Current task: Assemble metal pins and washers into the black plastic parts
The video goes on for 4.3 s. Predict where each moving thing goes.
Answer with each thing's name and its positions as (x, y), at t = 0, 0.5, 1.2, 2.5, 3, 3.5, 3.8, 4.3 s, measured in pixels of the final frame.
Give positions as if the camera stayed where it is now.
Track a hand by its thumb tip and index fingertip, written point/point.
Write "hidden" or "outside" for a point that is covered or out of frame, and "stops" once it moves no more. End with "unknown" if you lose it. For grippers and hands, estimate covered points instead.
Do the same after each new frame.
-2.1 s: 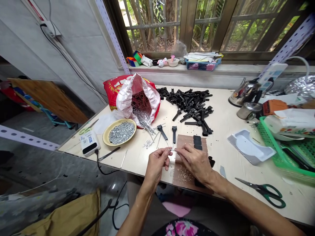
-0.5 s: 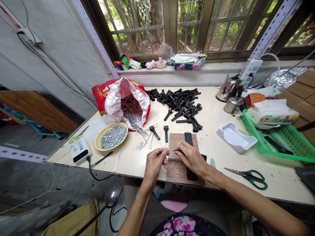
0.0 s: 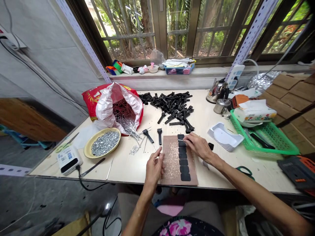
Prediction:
black plastic part: (210, 146) (209, 138) (208, 145) hidden hidden hidden hidden hidden
left hand: (164, 153)/(162, 147) (168, 157)/(167, 149) (167, 156)/(167, 149) (166, 157)/(167, 150) (143, 160)/(144, 154) (129, 157)/(130, 154) (128, 156)/(130, 156) (141, 152)/(142, 153)
right hand: (185, 139)/(184, 141) (188, 147)/(186, 149) (186, 147)/(185, 148) (262, 208)/(266, 216) (171, 154)/(170, 157) (157, 145)/(157, 147) (155, 141)/(148, 140) (153, 156)/(147, 154)

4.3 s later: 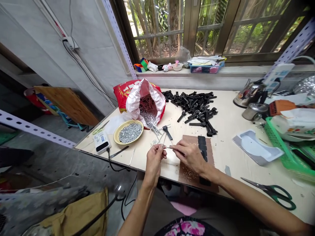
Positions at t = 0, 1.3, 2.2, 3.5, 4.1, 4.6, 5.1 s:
black plastic part: hidden (222, 160) hidden (234, 141) hidden hidden hidden
left hand: (164, 145)/(164, 147) (185, 150)/(183, 150) (192, 147)/(192, 146) (189, 150)/(187, 146) (188, 151)/(186, 147) (157, 146)/(157, 144) (153, 149)/(155, 148)
right hand: (175, 151)/(169, 148) (192, 153)/(192, 155) (207, 154)/(204, 153) (210, 146)/(207, 149) (228, 173)/(226, 176) (225, 162)/(214, 163) (173, 141)/(173, 144)

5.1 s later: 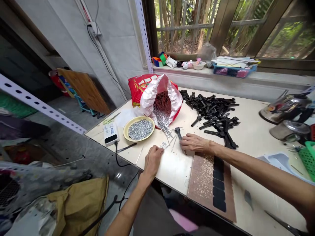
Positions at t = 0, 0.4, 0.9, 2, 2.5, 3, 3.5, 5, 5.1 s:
black plastic part: (179, 134) hidden hidden (247, 181) (244, 181) (245, 179) (247, 187) (252, 188) (250, 191)
left hand: (162, 152)/(165, 151) (161, 149)/(163, 150) (178, 156)/(176, 152) (203, 162)/(200, 159) (207, 164)/(202, 164) (209, 166)/(203, 165) (206, 165)/(205, 170) (210, 165)/(204, 172) (211, 165)/(204, 173)
right hand: (185, 147)/(185, 150) (182, 143)/(176, 140) (188, 160)/(181, 156) (212, 166)/(211, 168) (214, 167)/(211, 169) (213, 167)/(212, 169) (214, 170)/(215, 172) (218, 172)/(218, 174) (219, 172)/(217, 173)

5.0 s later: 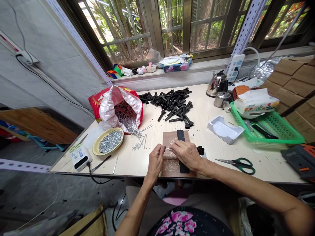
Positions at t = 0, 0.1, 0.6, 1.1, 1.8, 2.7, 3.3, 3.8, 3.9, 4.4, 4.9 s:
black plastic part: (200, 150) (200, 153) (201, 154) (202, 155) (202, 153) (205, 139) (207, 138) hidden hidden hidden hidden
bunch of black plastic parts: hidden hidden hidden hidden hidden hidden hidden hidden hidden (187, 118) (152, 136)
left hand: (165, 147)/(164, 154) (165, 146)/(163, 154) (166, 147)/(166, 154) (166, 147)/(165, 154) (164, 146)/(168, 152) (167, 151)/(170, 149) (166, 151)/(168, 148) (165, 154)/(169, 151) (164, 154)/(168, 151) (163, 148)/(164, 142) (158, 135)/(161, 137)
right hand: (171, 149)/(174, 151) (171, 149)/(173, 151) (173, 150)/(172, 151) (174, 150)/(173, 151) (176, 149)/(173, 149) (183, 147)/(183, 150) (184, 142)/(184, 145) (241, 169)/(234, 166) (212, 146)/(208, 146) (188, 122)/(191, 119) (172, 118)/(170, 117)

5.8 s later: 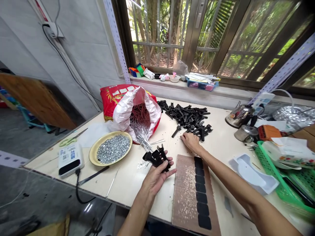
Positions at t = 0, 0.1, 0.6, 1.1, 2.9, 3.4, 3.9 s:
bunch of black plastic parts: (157, 157) (154, 158) (149, 169) (141, 171) (146, 175) (148, 177) hidden
metal pin: (158, 142) (158, 142) (158, 142) (157, 144) (165, 149) (152, 160) hidden
left hand: (169, 162)/(166, 152) (166, 161)/(162, 152) (163, 169)/(159, 161) (155, 170)/(152, 164) (152, 177)/(149, 169) (154, 178)/(151, 172) unknown
right hand: (183, 135)/(184, 138) (187, 138)/(187, 140) (165, 166)/(163, 169) (166, 144)/(165, 145) (167, 142)/(168, 136) (157, 159)/(156, 156) (165, 139)/(165, 140)

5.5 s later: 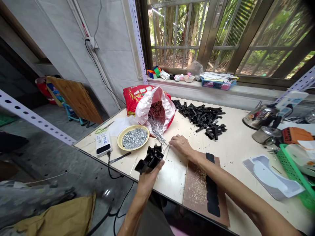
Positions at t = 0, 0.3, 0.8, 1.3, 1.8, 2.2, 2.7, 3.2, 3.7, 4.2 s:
bunch of black plastic parts: (150, 159) (150, 155) (162, 153) (151, 159) (158, 153) (169, 153) (153, 149) (153, 149) (170, 152) (170, 147)
metal pin: (167, 151) (166, 151) (174, 138) hidden hidden hidden hidden hidden hidden hidden
metal pin: hidden hidden hidden hidden (176, 131) (178, 141) hidden hidden hidden hidden
metal pin: hidden hidden hidden hidden hidden hidden hidden (167, 132) (174, 140) hidden
left hand: (162, 160)/(158, 157) (162, 158)/(159, 155) (168, 158)/(165, 154) (164, 159)/(161, 155) (169, 160)/(165, 155) (177, 162)/(174, 158) (164, 156)/(161, 154) (166, 156)/(163, 155) (176, 163)/(174, 159) (183, 154)/(179, 151)
right hand: (172, 142)/(171, 143) (170, 143)/(168, 145) (183, 134)/(179, 134) unknown

